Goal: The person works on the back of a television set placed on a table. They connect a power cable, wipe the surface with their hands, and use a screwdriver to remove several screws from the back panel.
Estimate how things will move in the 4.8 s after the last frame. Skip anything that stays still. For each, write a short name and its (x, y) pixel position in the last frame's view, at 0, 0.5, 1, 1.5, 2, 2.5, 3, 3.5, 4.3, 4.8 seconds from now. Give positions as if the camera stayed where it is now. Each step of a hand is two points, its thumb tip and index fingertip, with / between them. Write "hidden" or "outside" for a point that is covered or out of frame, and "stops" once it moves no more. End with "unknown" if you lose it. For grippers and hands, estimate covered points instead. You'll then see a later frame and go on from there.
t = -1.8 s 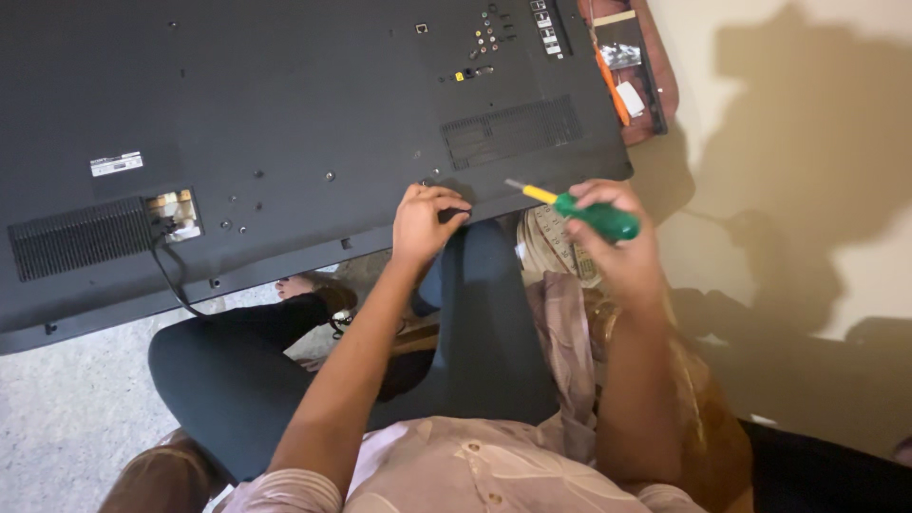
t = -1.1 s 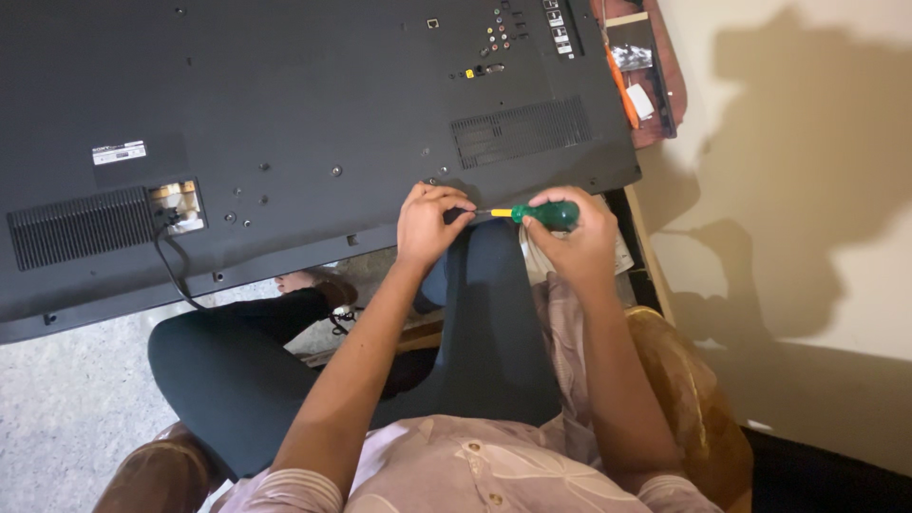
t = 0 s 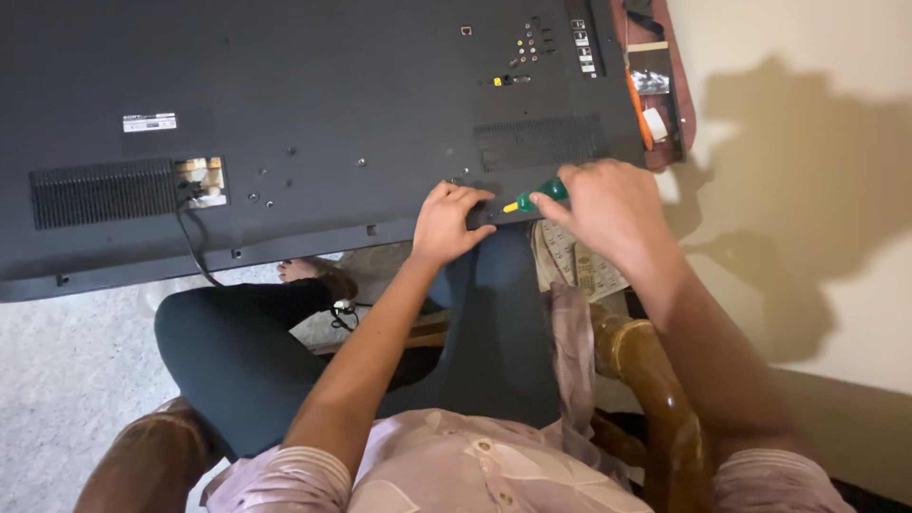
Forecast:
green and yellow screwdriver: (529, 201) (531, 194) (534, 191) (534, 197) (533, 194) (536, 185) (539, 188) (540, 187) (544, 195) (553, 194)
small black screw: (492, 217) (495, 215) (497, 213) (499, 211) (502, 211) (505, 207) (505, 206) (504, 207) (505, 209) (514, 206)
left hand: (490, 228)/(489, 198) (493, 229)/(492, 200) (497, 228)/(494, 198) (482, 232)/(490, 192) (439, 233)/(458, 190) (432, 224)/(452, 182) (430, 238)/(451, 189) (433, 222)/(451, 184) (434, 224)/(452, 186) (441, 219)/(458, 185)
right hand: (543, 198)/(574, 186) (529, 178)/(562, 162) (539, 171)/(537, 148) (524, 185)/(557, 178) (532, 184)/(553, 173) (526, 173)/(557, 166) (535, 192)/(546, 168) (534, 194)/(549, 170) (564, 199)/(560, 187) (578, 206)/(580, 195)

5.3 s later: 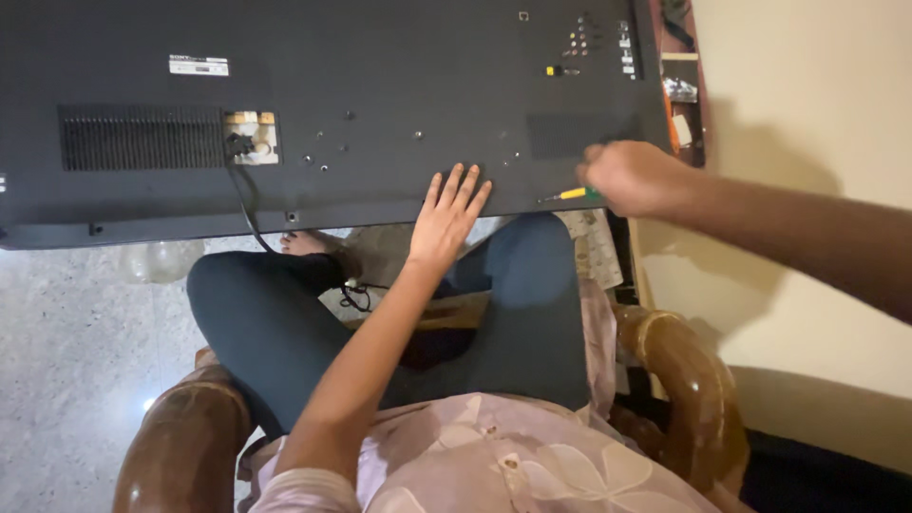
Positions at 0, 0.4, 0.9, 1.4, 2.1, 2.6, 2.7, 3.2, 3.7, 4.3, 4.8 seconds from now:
left hand: (459, 217)/(486, 181) (470, 267)/(499, 232) (446, 240)/(464, 200) (447, 240)/(464, 201) (434, 239)/(460, 200) (433, 241)/(460, 200) (433, 241)/(460, 199) (432, 240)/(459, 200) (431, 231)/(451, 193) (412, 232)/(423, 189) (408, 238)/(413, 190)
right hand: (591, 194)/(593, 179) (603, 191)/(600, 191) (588, 206)/(599, 212) (597, 214)/(589, 193) (610, 214)/(589, 194) (614, 213)/(587, 196) (611, 213)/(586, 196) (610, 226)/(591, 203) (598, 196)/(584, 180) (583, 192)/(590, 199) (608, 208)/(607, 200)

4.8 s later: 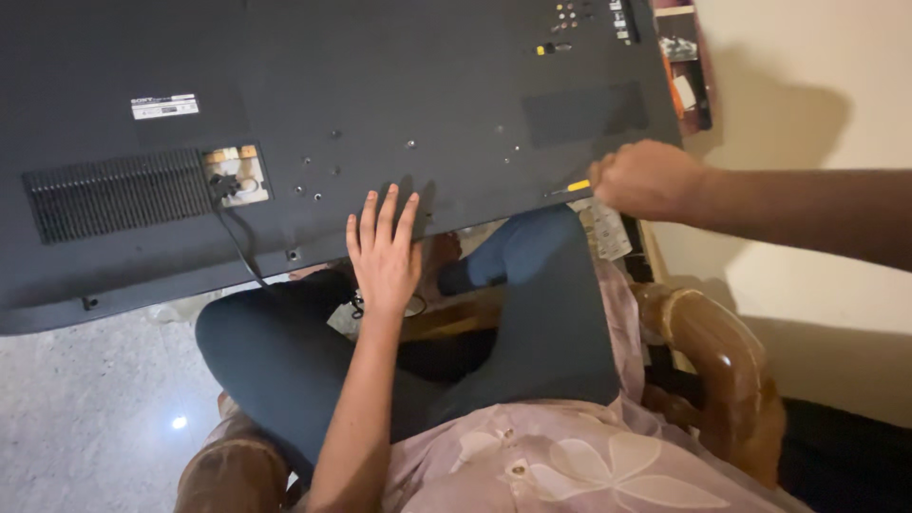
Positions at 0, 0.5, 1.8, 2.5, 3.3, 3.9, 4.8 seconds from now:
green and yellow screwdriver: (598, 181) (592, 147) (579, 217) (600, 224) (502, 160) (458, 118) (458, 118)
small black screw: hidden hidden (475, 156) (456, 171) hidden hidden hidden
left hand: (412, 245)/(412, 196) (392, 182)/(377, 145) (469, 159)/(470, 152) (452, 173)/(452, 170) (324, 160)/(319, 153) (286, 178)/(279, 159) (427, 177)/(429, 164)
right hand: (618, 187)/(616, 178) (592, 165)/(591, 154) (567, 231)/(552, 216) (590, 236)/(574, 224) (486, 183)/(494, 151) (616, 121)/(619, 106) (639, 131)/(643, 126)

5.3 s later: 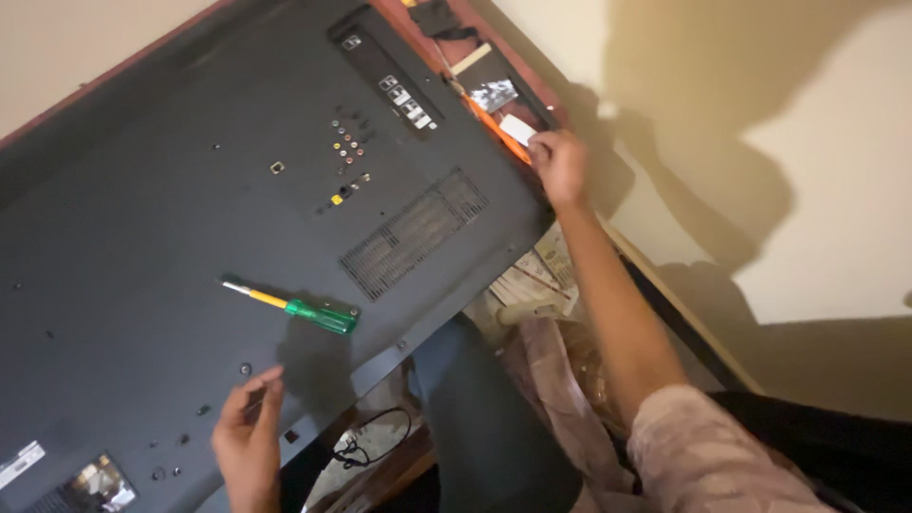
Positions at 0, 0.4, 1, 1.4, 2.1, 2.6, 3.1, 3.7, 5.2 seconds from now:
flat silver ribbon cable: (483, 78) (483, 78) (483, 78) (484, 77) (398, 155) stops
bunch of small black screws: hidden hidden hidden hidden hidden hidden (352, 207) (238, 349) hidden
left hand: (279, 376)/(276, 361) (225, 334)/(247, 319) (223, 349)/(212, 357) (190, 369)/(185, 371) (206, 355)/(207, 350) (202, 352)/(206, 347) (312, 219)/(343, 195) (207, 329)/(217, 318) (192, 382)/(195, 371)
right hand: (531, 141)/(528, 134) (254, 363)/(248, 363) (513, 113)/(510, 80) (511, 91)/(493, 83) (462, 79)/(460, 83) (465, 79)/(460, 71) (378, 196)/(362, 189) (451, 92)/(440, 82) (506, 146)/(497, 135)

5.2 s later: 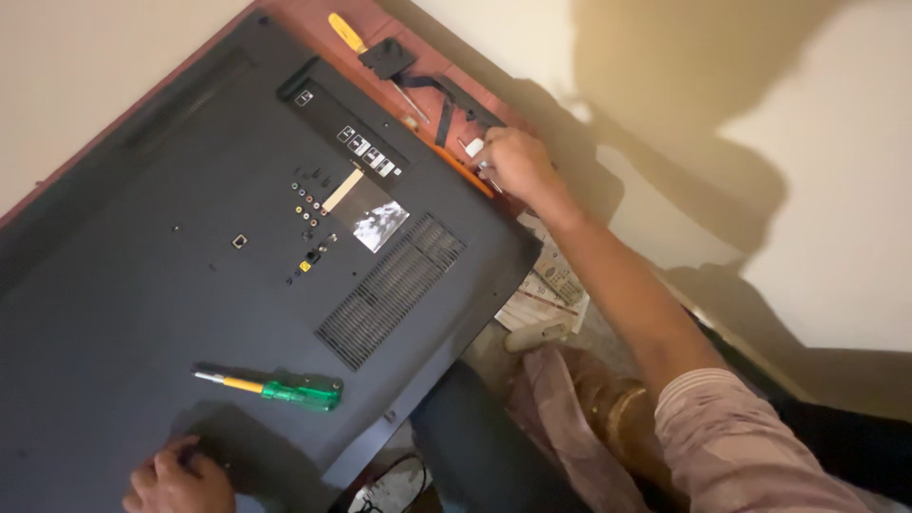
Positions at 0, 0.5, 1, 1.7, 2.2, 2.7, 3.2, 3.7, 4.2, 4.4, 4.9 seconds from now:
orange toothbrush: (450, 160) (450, 160) (450, 160) (450, 160) (447, 158) (465, 131) (429, 135) stops
small black screw: hidden hidden hidden hidden hidden hidden hidden hidden hidden (236, 412) (257, 438)
left hand: (190, 466)/(192, 454) (168, 485)/(162, 467) (172, 472)/(165, 467) (184, 465)/(193, 472) (140, 486)/(151, 474) (123, 477)/(136, 459) (116, 495)/(131, 469) (132, 489)/(141, 458) (114, 493)/(151, 432) outside/(150, 512) outside
right hand: (486, 174)/(475, 164) (476, 158)/(469, 157) (463, 149)/(462, 151) (453, 185)/(447, 181) (481, 178)/(480, 173) (506, 150)/(496, 141) (455, 153)/(458, 145) (420, 231)/(416, 221) (235, 434)/(214, 414) (246, 419)/(225, 404) (265, 436)/(260, 429)

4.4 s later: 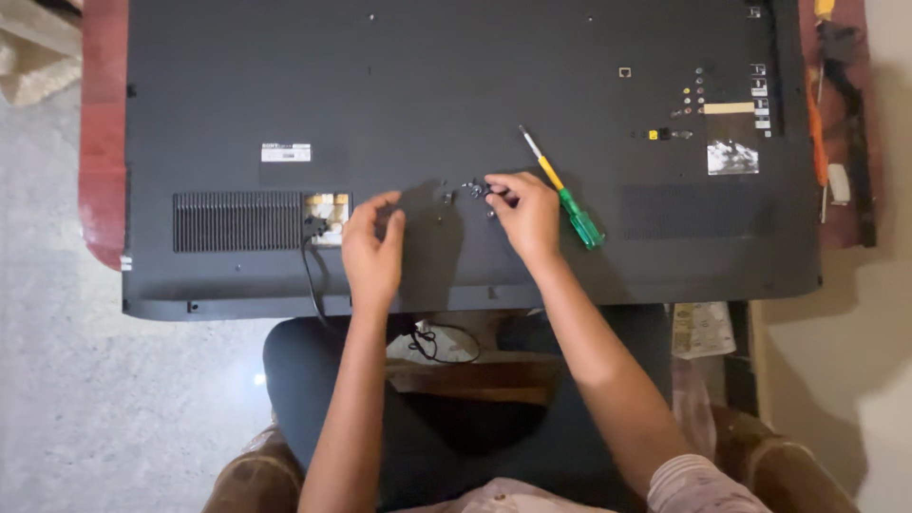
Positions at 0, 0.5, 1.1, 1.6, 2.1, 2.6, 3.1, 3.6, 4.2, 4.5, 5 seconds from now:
green and yellow screwdriver: (561, 190) (561, 190) (561, 190) (561, 190) (561, 190) (563, 184) (570, 194) (578, 222) (549, 207) (518, 203) (514, 192)
small black screw: (489, 190) (499, 219) (500, 255) hidden hidden hidden (478, 210) (488, 205) (490, 204) (491, 203) (493, 211)
left hand: (405, 213)/(400, 196) (461, 255)/(456, 226) (495, 266)/(492, 254) (493, 263)/(488, 242) (490, 261)/(489, 248) (490, 236)/(480, 210) (485, 214)/(481, 202) (488, 212)/(480, 201) (493, 210)/(485, 199) (492, 210)/(488, 197) (498, 214)/(480, 190)
right hand: (488, 200)/(490, 177) (511, 222)/(502, 215) (509, 260)/(502, 251) (509, 239)/(504, 229) (499, 212)/(499, 206) (539, 188)/(544, 182) (574, 216)/(582, 196) (601, 224)/(593, 208) (571, 195)/(559, 182) (550, 186)/(539, 178) (517, 182)/(532, 165)

